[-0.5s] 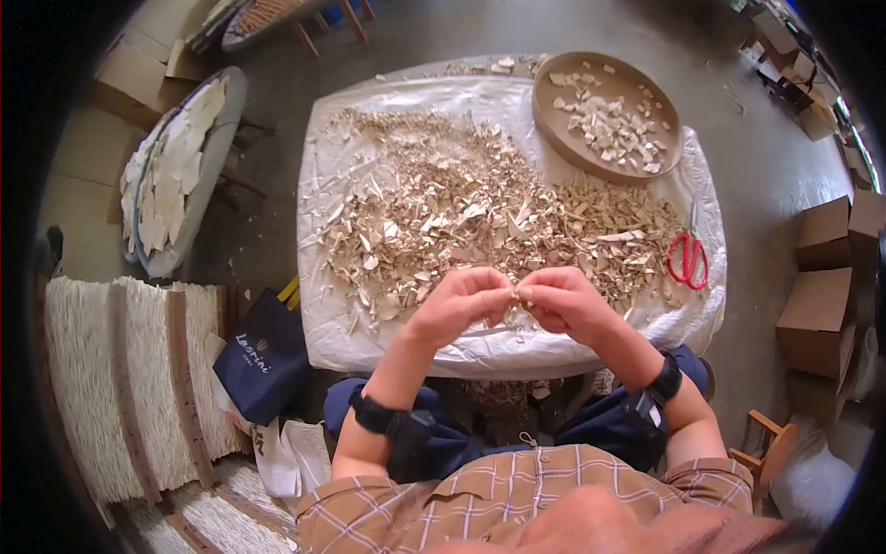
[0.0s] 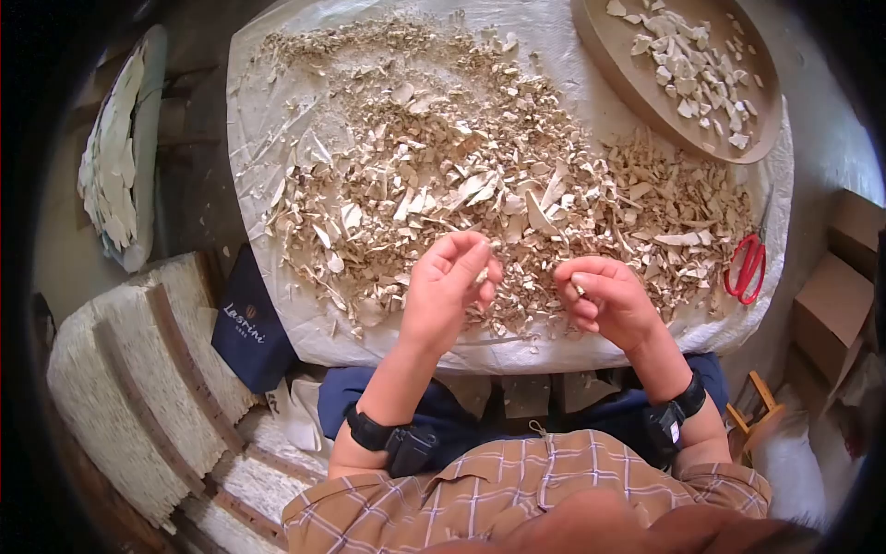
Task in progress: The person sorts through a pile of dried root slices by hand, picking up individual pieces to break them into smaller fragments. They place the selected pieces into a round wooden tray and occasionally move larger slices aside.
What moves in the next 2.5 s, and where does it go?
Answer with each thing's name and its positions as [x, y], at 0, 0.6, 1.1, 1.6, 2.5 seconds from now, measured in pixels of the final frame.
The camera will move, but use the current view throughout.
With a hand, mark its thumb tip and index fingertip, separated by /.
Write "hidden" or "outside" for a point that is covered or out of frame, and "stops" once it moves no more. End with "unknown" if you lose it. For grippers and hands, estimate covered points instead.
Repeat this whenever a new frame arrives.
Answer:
small pale dried root piece: [577, 288] [602, 298] [653, 339] hidden hidden
left hand: [483, 248]/[488, 247] [475, 234]/[473, 224] [640, 354]/[652, 345] unknown
right hand: [578, 279]/[554, 276] [601, 281]/[579, 281] [659, 348]/[638, 365] unknown

